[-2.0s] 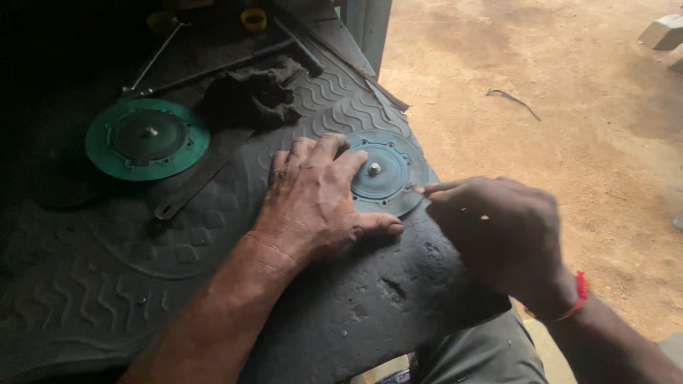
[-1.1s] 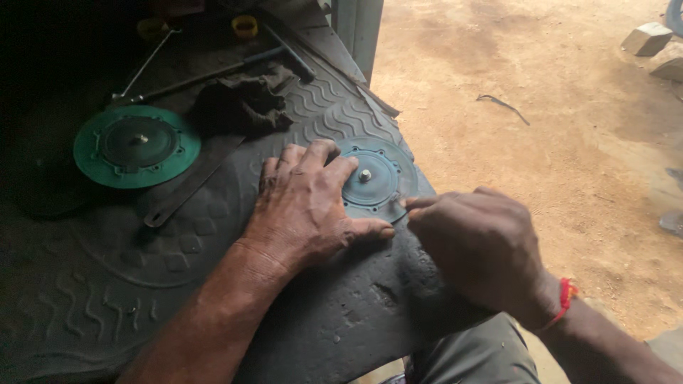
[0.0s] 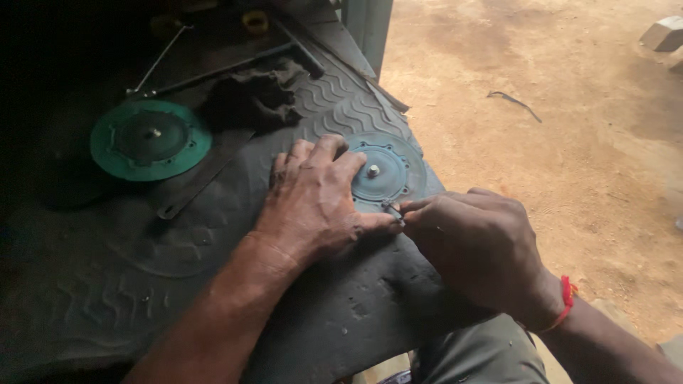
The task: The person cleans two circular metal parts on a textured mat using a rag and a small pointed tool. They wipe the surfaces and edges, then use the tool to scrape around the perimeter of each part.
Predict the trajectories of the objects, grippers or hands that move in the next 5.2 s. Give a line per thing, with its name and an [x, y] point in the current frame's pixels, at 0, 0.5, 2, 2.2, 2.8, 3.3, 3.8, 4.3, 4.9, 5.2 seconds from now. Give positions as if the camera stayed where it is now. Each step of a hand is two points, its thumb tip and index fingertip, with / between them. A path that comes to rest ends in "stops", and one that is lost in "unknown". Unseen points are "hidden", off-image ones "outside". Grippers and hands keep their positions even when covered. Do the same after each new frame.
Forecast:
blue disc with center bolt: [375, 173] [376, 170] [370, 174] [367, 176] [366, 177] [359, 173] [364, 161] [362, 171] [323, 163] [246, 21]
small pointed metal tool: [397, 213] [412, 199] [412, 197] [408, 200] [389, 211] [397, 196] [406, 194] [433, 182] [427, 185] [422, 181]
left hand: [402, 232]/[365, 155] [398, 234]/[353, 151] [384, 239]/[357, 151] [384, 240]/[358, 152] [384, 243]/[360, 155] [375, 226]/[345, 149] [370, 217]/[335, 129] [355, 215]/[329, 110] [293, 144]/[278, 109] [253, 103]/[235, 84]
right hand: [416, 227]/[419, 222] [421, 218]/[428, 211] [409, 214]/[424, 211] [417, 217]/[428, 211] [402, 227]/[411, 219] [405, 208]/[415, 202] [417, 205]/[423, 195] [440, 185]/[447, 182] [434, 192]/[438, 190] [432, 187]/[436, 186]

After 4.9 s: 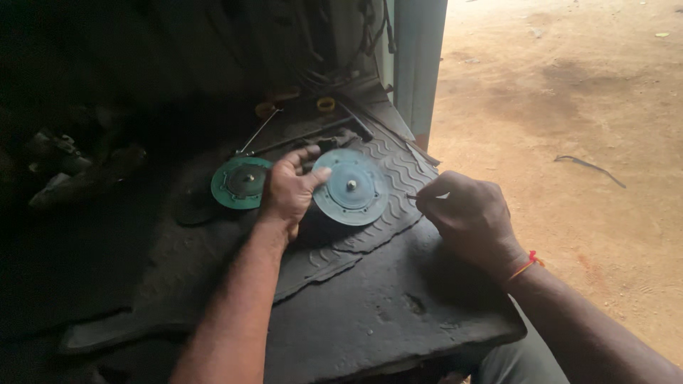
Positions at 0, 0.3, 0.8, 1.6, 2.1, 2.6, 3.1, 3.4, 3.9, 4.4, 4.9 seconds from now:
blue disc with center bolt: [350, 188] [302, 102] [362, 168] [344, 209] [355, 222] [353, 223] [352, 230] [354, 234] [352, 232] [353, 232] [356, 225]
left hand: [329, 173]/[322, 152] [302, 144]/[294, 134] [333, 161]/[333, 166] [335, 176]/[335, 164] [338, 186]/[341, 180] [339, 202]/[342, 184] [343, 184]/[341, 191] [355, 198]/[339, 196] [355, 187]/[334, 196] [343, 180]/[334, 192] [347, 203]/[344, 174]

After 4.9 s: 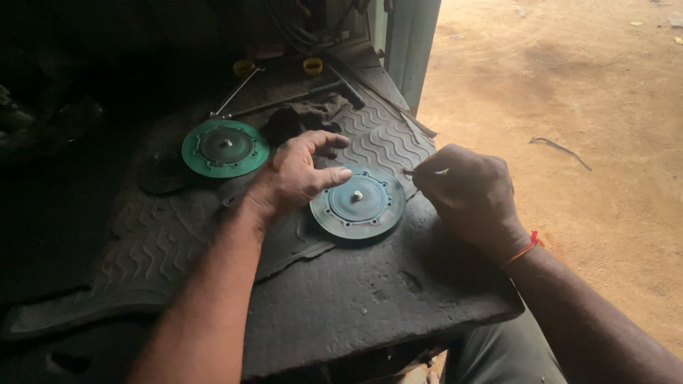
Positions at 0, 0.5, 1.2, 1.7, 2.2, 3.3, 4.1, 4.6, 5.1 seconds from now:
blue disc with center bolt: [357, 201] [360, 197] [360, 195] [358, 184] [361, 184] [361, 180] [366, 178] [366, 177] [376, 169]
small pointed metal tool: [411, 173] [398, 179] [400, 202] [413, 183] [400, 181] [404, 178] [406, 188] [411, 175] [415, 176]
left hand: [349, 176]/[345, 144] [356, 244]/[362, 161] [360, 244]/[359, 162] [375, 230]/[352, 141] [366, 236]/[356, 156] [372, 229]/[351, 154] [369, 227]/[353, 154] [366, 231]/[355, 147] [382, 222]/[356, 148]
right hand: [418, 176]/[424, 176] [404, 191]/[406, 179] [412, 218]/[417, 212] [427, 196]/[424, 192] [404, 196]/[410, 190] [413, 194]/[420, 188] [409, 206]/[412, 200] [418, 189]/[424, 180] [422, 192]/[430, 183]

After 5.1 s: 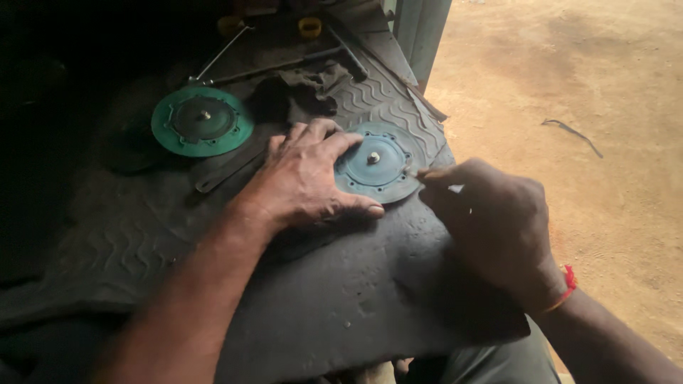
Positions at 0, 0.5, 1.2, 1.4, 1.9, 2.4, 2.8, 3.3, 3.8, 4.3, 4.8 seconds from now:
small pointed metal tool: [419, 175] [397, 194] [402, 188] [427, 168] [424, 173] [423, 182] [408, 192] [428, 175] [407, 187] [398, 197] [408, 185]
left hand: [376, 223]/[353, 134] [369, 213]/[355, 135] [380, 217]/[353, 133] [369, 218]/[352, 120] [372, 220]/[361, 124] [380, 218]/[363, 139] [380, 217]/[361, 139] [385, 219]/[354, 130] [378, 214]/[356, 132] [383, 214]/[358, 133] [383, 210]/[359, 130]
right hand: [426, 195]/[437, 185] [405, 220]/[409, 204] [412, 204]/[418, 194] [429, 189]/[434, 188] [428, 187]/[438, 184] [427, 194]/[432, 193] [416, 206]/[417, 202] [436, 185]/[441, 184] [410, 203]/[415, 201] [408, 212]/[414, 206] [413, 200]/[419, 197]

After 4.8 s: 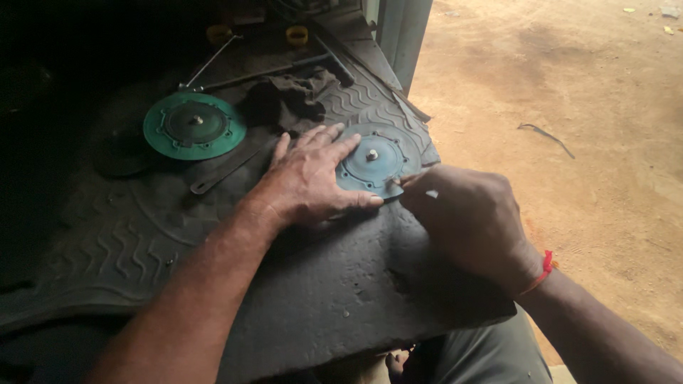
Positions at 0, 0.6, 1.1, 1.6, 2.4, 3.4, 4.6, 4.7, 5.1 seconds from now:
small pointed metal tool: [401, 182] [396, 188] [411, 177] [397, 189] [392, 189] [394, 198] [396, 201] [395, 200] [392, 196]
right hand: [407, 197]/[412, 193] [406, 198]/[411, 191] [417, 186]/[423, 180] [408, 197]/[409, 192] [403, 200]/[407, 195] [404, 208]/[407, 206] [411, 213]/[413, 203] [408, 213]/[411, 199] [404, 209]/[408, 199]

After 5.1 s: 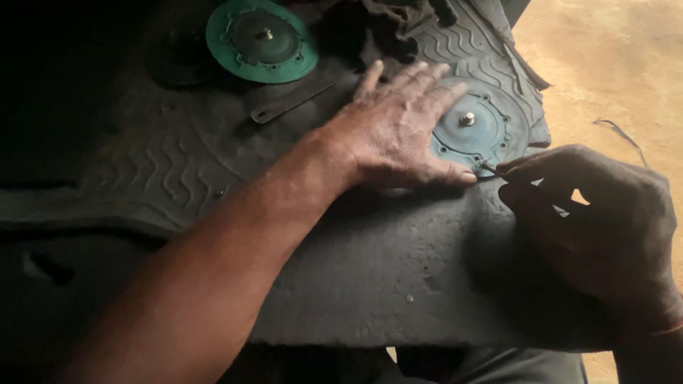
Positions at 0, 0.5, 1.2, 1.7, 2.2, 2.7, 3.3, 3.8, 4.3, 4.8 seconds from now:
small pointed metal tool: [496, 171] [497, 174] [493, 166] [526, 168] [532, 156] [511, 166] [505, 160] [508, 159] [530, 150] [502, 170]
left hand: [471, 186]/[458, 85] [464, 184]/[464, 97] [463, 189]/[472, 89] [457, 195]/[459, 102] [446, 191]/[464, 101] [450, 190]/[463, 103] [448, 190]/[461, 104] [448, 190]/[462, 104] [455, 197]/[454, 98] [444, 189]/[454, 95]
right hand: [508, 190]/[518, 178] [506, 194]/[516, 184] [506, 177]/[518, 177] [534, 174]/[543, 168] [544, 171]/[548, 160] [511, 188]/[516, 174] [511, 183]/[519, 169] [516, 184]/[524, 173] [535, 170]/[536, 165] [511, 187]/[522, 180]

